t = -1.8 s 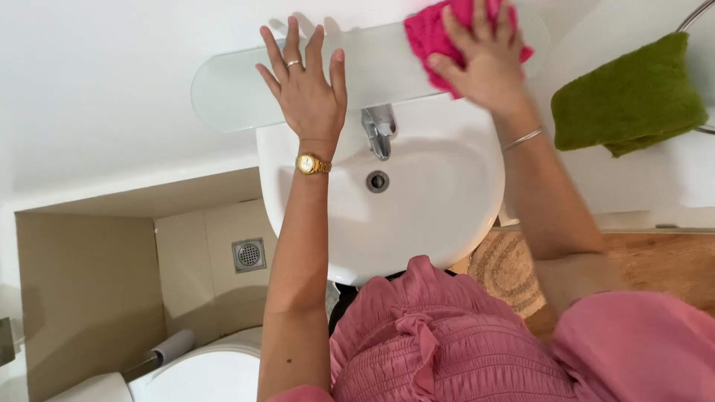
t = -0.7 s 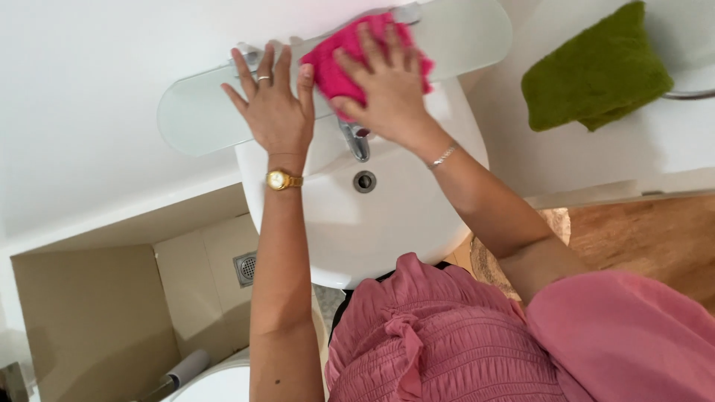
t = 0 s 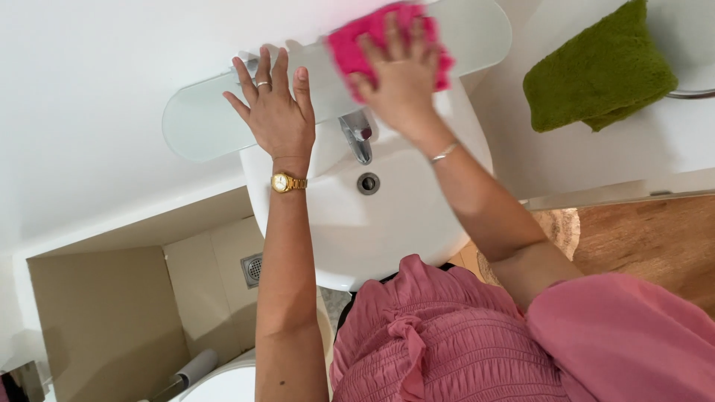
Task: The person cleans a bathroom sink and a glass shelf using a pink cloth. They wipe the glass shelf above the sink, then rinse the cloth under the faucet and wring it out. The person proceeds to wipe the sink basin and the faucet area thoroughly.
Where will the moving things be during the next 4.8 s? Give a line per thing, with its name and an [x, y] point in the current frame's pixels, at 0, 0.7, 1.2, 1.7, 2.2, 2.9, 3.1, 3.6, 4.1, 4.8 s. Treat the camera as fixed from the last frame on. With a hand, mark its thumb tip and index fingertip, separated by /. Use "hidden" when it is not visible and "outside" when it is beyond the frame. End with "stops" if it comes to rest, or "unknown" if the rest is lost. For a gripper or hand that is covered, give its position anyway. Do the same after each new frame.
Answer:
pink cloth: [388, 50] [474, 22] [368, 68] [291, 92] [260, 103] [210, 111] [197, 115] [338, 97] [359, 86] [370, 42]
left hand: [299, 71]/[283, 51] [293, 73]/[280, 54] [358, 71]/[332, 39] [333, 102]/[313, 74] [304, 102]/[283, 81] [201, 105]/[192, 91] [182, 125]/[167, 107] [354, 121]/[352, 88] [236, 84]/[235, 62] [238, 84]/[247, 82]
right hand: [351, 74]/[364, 34] [449, 37]/[467, 2] [407, 22]/[396, 4] [423, 21]/outside [406, 26]/[410, 1] [411, 29]/[416, 13] [410, 30]/[415, 15] [409, 29]/[408, 16] [346, 117]/[347, 68] [375, 31]/[371, 13]

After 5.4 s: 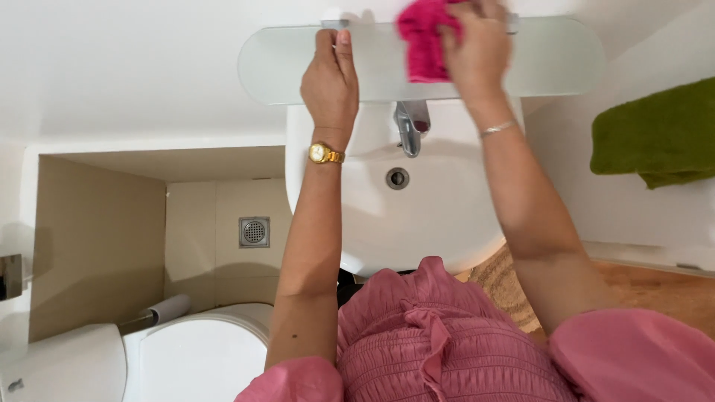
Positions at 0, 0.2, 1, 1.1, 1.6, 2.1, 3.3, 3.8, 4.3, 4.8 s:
pink cloth: [436, 39] [455, 34] [480, 35] [437, 35] [477, 37] [375, 37] [561, 43] [394, 63] [565, 63] [596, 56]
left hand: [342, 36]/[342, 46] [342, 36]/[344, 50] [346, 35]/[346, 53] [346, 35]/[347, 55] [345, 38]/[345, 56] [346, 38]/[346, 56] [351, 36]/[348, 60] [350, 37]/[346, 58] [365, 41]/[358, 56] [405, 63]/[382, 53]
right hand: [448, 29]/[448, 7] [471, 22]/[474, 8] [490, 24]/[495, 7] [442, 22]/[446, 6] [493, 17]/outside [376, 17]/[373, 12] [607, 5]/outside [371, 68]/[382, 39] [575, 59]/[583, 40] [601, 40]/[610, 37]

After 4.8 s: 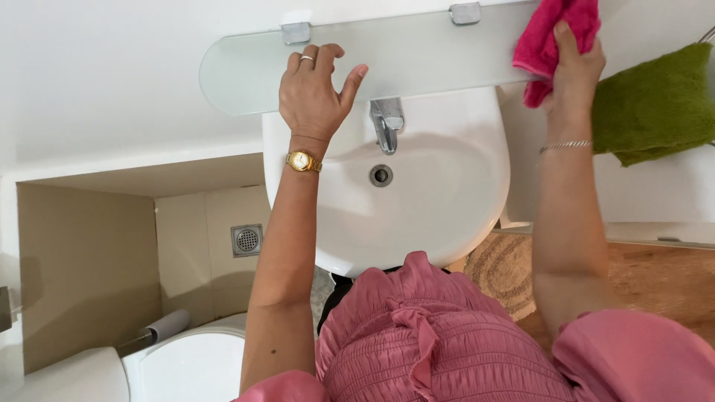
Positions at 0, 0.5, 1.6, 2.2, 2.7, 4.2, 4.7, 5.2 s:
pink cloth: [555, 42] [463, 112] [369, 48] [495, 46] [421, 51] [399, 67] [531, 56] [398, 49]
left hand: [363, 66]/[340, 57] [352, 57]/[336, 52] [307, 46]/[308, 44] [321, 50]/[319, 54] [315, 51]/[313, 54] [318, 46]/[316, 53] [319, 47]/[317, 51] [360, 41]/[357, 18]
right hand: [558, 26]/[567, 22] [486, 98]/[472, 94] [331, 77]/[327, 42] [446, 54]/[472, 20] [399, 75]/[398, 44] [368, 96]/[372, 63] [509, 92]/[516, 53] [361, 56]/[350, 41]

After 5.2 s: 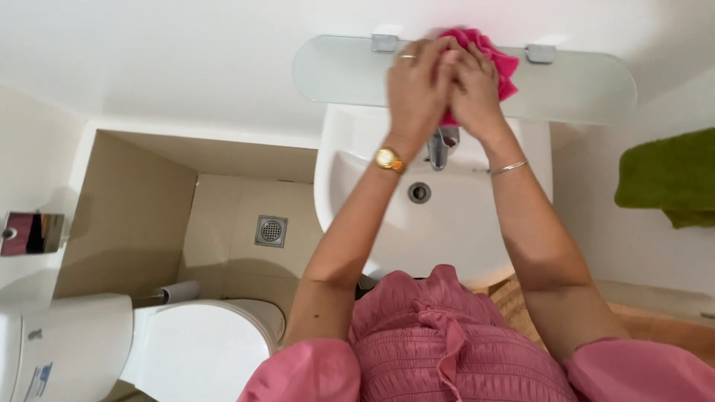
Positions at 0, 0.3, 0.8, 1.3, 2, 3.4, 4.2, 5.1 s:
pink cloth: [478, 69] [446, 68] [347, 49] [386, 65] [343, 13] outside outside outside
left hand: [446, 56]/[448, 36] [489, 90]/[464, 52] [368, 55]/[345, 42] [399, 76]/[382, 59] [336, 42]/[323, 30] [319, 30]/outside [295, 23]/outside [325, 28]/outside
right hand: [443, 70]/[435, 55] [527, 68]/[522, 55] [518, 68]/[518, 65] [513, 71]/[520, 65] [513, 71]/[522, 65] [513, 71]/[522, 67] [509, 71]/[521, 70] [506, 73]/[520, 73]

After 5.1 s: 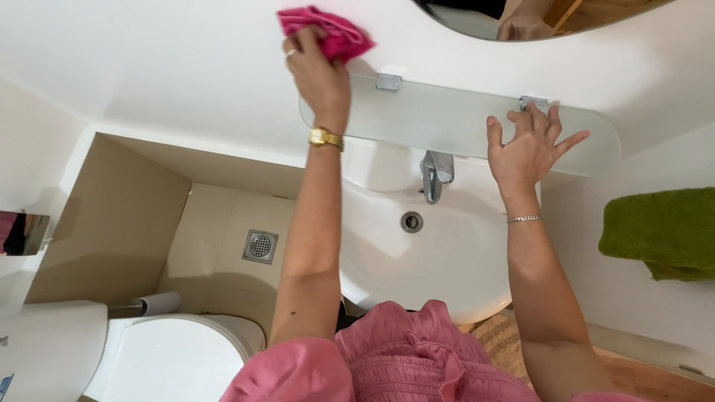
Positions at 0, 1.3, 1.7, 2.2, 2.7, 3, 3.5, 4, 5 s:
pink cloth: [330, 33] [465, 103] [445, 94] [549, 117] [428, 93] [469, 111] [476, 112] [517, 122] [547, 125]
left hand: [329, 65]/[322, 39] [475, 112]/[463, 73] [389, 75]/[398, 67] [399, 82]/[396, 79] [395, 80]/[389, 71] [402, 83]/[391, 75] [403, 84]/[397, 78] [426, 119]/[430, 104] [393, 185]/[397, 158]
right hand: [494, 121]/[507, 121] [583, 123]/[582, 108] [407, 116]/[425, 79] [545, 137]/[551, 119] [408, 123]/[409, 110] [501, 142]/[483, 126] [452, 118]/[480, 100] [515, 134]/[525, 116] [552, 134]/[559, 127]

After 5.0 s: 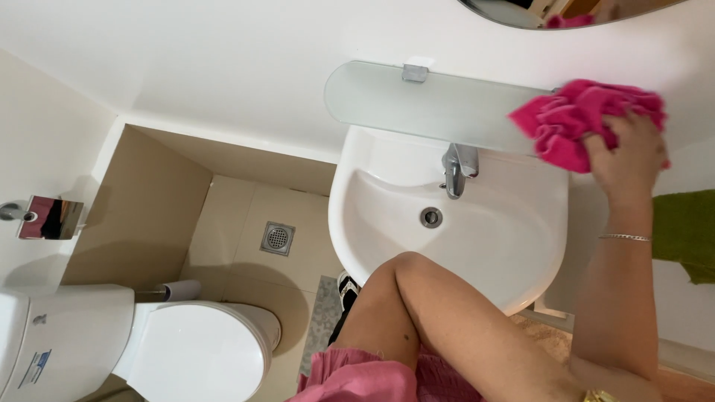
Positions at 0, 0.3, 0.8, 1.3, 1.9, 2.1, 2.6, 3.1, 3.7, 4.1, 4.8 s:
pink cloth: [583, 123] [555, 120] [558, 114] [536, 119] [632, 127] [642, 142] [513, 159] [662, 125] [478, 92] [529, 109] [597, 163]
left hand: [419, 184]/[424, 156] [472, 172]/[477, 129] [493, 157]/[504, 101] [477, 162]/[480, 106] [467, 149]/[478, 100] [466, 147]/[479, 99] [457, 143]/[480, 97] [456, 141]/[478, 99] [451, 99]/[459, 65] [478, 125]/[473, 87] [485, 136]/[478, 96]
right hand: [588, 132]/[596, 125] [541, 130]/[560, 118] [552, 128]/[569, 112] [492, 125]/[537, 113] [638, 129]/[666, 121] [648, 149]/[665, 147] [512, 159]/[511, 157] [628, 153]/[691, 104] [432, 109]/[436, 89] [503, 130]/[512, 105] [615, 158]/[607, 141]

